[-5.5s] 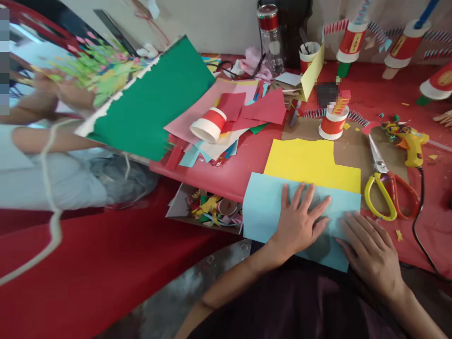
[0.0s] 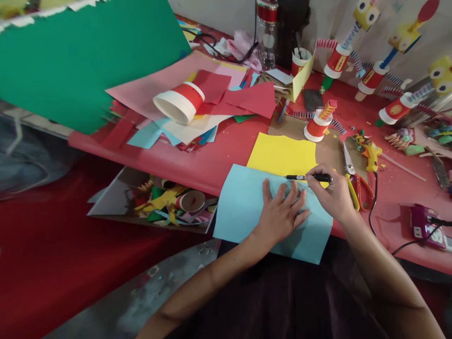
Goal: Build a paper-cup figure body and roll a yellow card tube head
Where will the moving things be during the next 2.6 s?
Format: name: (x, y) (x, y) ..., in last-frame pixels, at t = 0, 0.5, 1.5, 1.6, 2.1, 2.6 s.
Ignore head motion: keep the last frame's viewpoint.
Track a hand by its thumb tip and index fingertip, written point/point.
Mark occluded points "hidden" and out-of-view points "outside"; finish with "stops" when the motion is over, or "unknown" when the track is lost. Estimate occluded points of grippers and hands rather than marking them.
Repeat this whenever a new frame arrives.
black marker pen: (309, 177) (318, 180) (348, 191) (353, 193) (368, 200) (401, 183)
right hand: (308, 177)/(307, 181) (318, 180)/(316, 183) (347, 190)/(346, 194) (351, 192)/(350, 196) (368, 199)/(365, 202) (390, 186)/(384, 182)

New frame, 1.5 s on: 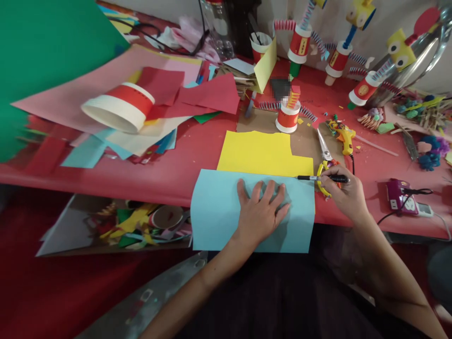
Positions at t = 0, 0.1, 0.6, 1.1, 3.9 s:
black marker pen: (322, 178) (327, 179) (342, 183) (371, 161) (361, 163)
left hand: (286, 203)/(285, 187) (286, 204)/(285, 188) (285, 203)/(285, 187) (284, 204)/(284, 186) (174, 139)/(184, 135)
right hand: (322, 177)/(322, 181) (327, 178)/(327, 182) (344, 182)/(341, 186) (364, 166)/(359, 163) (307, 215)/(306, 203)

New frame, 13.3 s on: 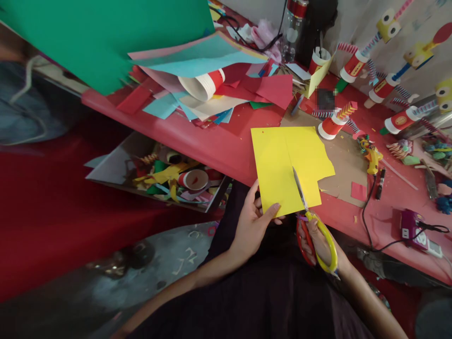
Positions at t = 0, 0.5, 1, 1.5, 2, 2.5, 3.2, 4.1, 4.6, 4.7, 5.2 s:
yellow card sheet: (290, 168) (290, 169) (288, 169) (292, 173) (293, 175) (293, 176) (294, 186) (295, 192) (295, 193) (294, 192) (296, 198)
scissors with yellow and red handles: (307, 212) (309, 211) (310, 209) (310, 205) (309, 206) (309, 206) (309, 203) (309, 198) (309, 198) (309, 198) (309, 193)
left hand: (281, 202)/(262, 179) (281, 204)/(262, 180) (282, 204)/(261, 177) (284, 208)/(265, 178) (285, 210)/(266, 181) (272, 183)/(257, 165) (277, 193)/(263, 171) (278, 198)/(265, 174) stops
right hand: (312, 216)/(302, 228) (318, 213)/(304, 230) (320, 210)/(305, 237) (323, 206)/(303, 228) (314, 213)/(300, 224) (311, 212)/(304, 221) (318, 203)/(290, 209) (314, 195)/(289, 210) (311, 198)/(291, 206) (311, 196)/(291, 204) (312, 189)/(291, 195)

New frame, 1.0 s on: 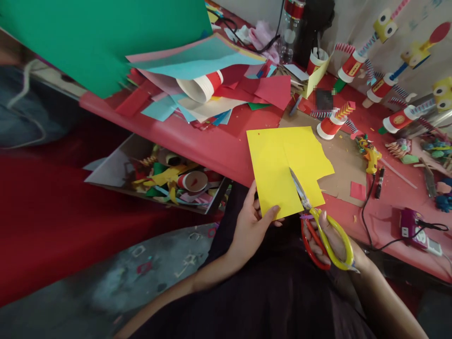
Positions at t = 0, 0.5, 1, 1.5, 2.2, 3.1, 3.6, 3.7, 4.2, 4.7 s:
yellow card sheet: (287, 169) (291, 173) (292, 176) (292, 177) (293, 186) (295, 193) (295, 193) (294, 193) (295, 198) (294, 203)
scissors with yellow and red handles: (309, 209) (309, 206) (308, 206) (308, 207) (309, 203) (308, 198) (308, 199) (308, 198) (308, 193) (309, 188)
left hand: (281, 205)/(260, 177) (283, 209)/(264, 179) (285, 210)/(266, 182) (271, 184)/(256, 166) (276, 193)/(262, 171) (277, 198)/(264, 175) (277, 198)/(264, 176) (277, 198)/(264, 177) (278, 201)/(267, 178) (281, 205)/(268, 182)
right hand: (320, 210)/(305, 237) (322, 206)/(303, 229) (313, 213)/(300, 224) (310, 212)/(304, 222) (317, 203)/(290, 210) (313, 195)/(289, 211) (310, 199)/(291, 206) (310, 196)/(290, 205) (311, 190)/(290, 196) (314, 179)/(285, 187)

